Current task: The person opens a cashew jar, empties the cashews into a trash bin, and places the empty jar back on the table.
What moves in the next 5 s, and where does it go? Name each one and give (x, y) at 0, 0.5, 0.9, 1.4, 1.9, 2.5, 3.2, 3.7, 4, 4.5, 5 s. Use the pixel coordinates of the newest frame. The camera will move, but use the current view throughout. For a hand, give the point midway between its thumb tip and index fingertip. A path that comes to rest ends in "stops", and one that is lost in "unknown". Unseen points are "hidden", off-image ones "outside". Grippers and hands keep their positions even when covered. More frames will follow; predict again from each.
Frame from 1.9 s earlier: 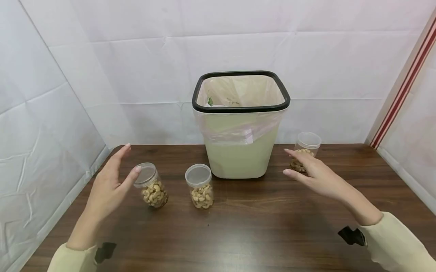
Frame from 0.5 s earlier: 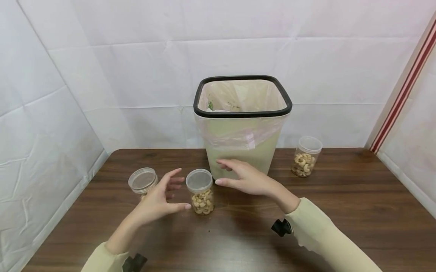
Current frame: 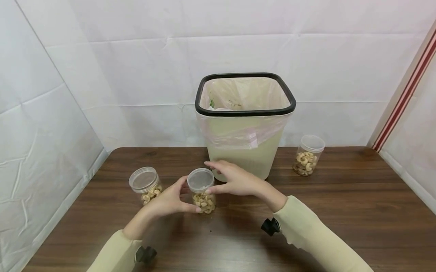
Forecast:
clear plastic cashew jar: (203, 196) (203, 197) (203, 197) (204, 196) (200, 191) (201, 188) (205, 186) (205, 188) (204, 189) stops
clear round jar lid: (200, 179) (201, 180) (200, 180) (201, 179) (205, 174) (213, 175) (221, 174) (221, 174) (221, 176) stops
left hand: (194, 189) (199, 190) (200, 190) (201, 189) (200, 187) (201, 185) (204, 184) (203, 186) (203, 188) stops
right hand: (202, 174) (195, 177) (194, 179) (195, 178) (197, 174) (206, 172) (212, 172) (212, 172) (212, 175) (211, 178) (216, 174)

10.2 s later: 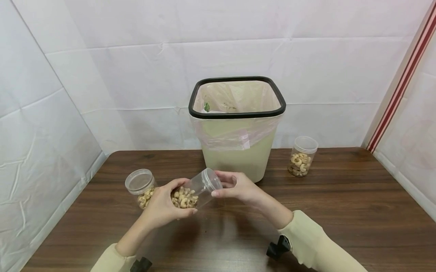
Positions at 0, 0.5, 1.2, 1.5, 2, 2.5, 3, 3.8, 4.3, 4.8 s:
clear plastic cashew jar: (193, 192) (192, 191) (192, 193) (191, 195) (191, 199) (191, 193) (191, 192) (188, 193) (184, 194) (177, 195)
left hand: (191, 192) (190, 191) (191, 193) (190, 195) (192, 198) (191, 193) (189, 192) (187, 194) (184, 195) (175, 194)

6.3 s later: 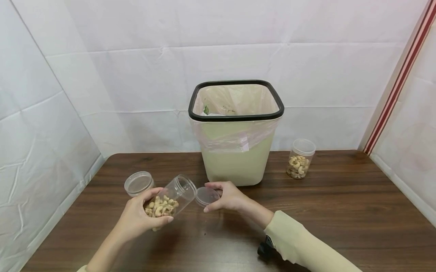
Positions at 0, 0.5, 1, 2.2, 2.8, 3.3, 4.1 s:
clear plastic cashew jar: (170, 200) (170, 199) (170, 199) hidden (173, 196) (175, 193) (177, 178)
clear round jar lid: (207, 196) (206, 200) (207, 205) (210, 211) stops
right hand: (202, 193) (201, 198) (203, 202) (205, 203) (207, 193) (216, 182) (238, 158)

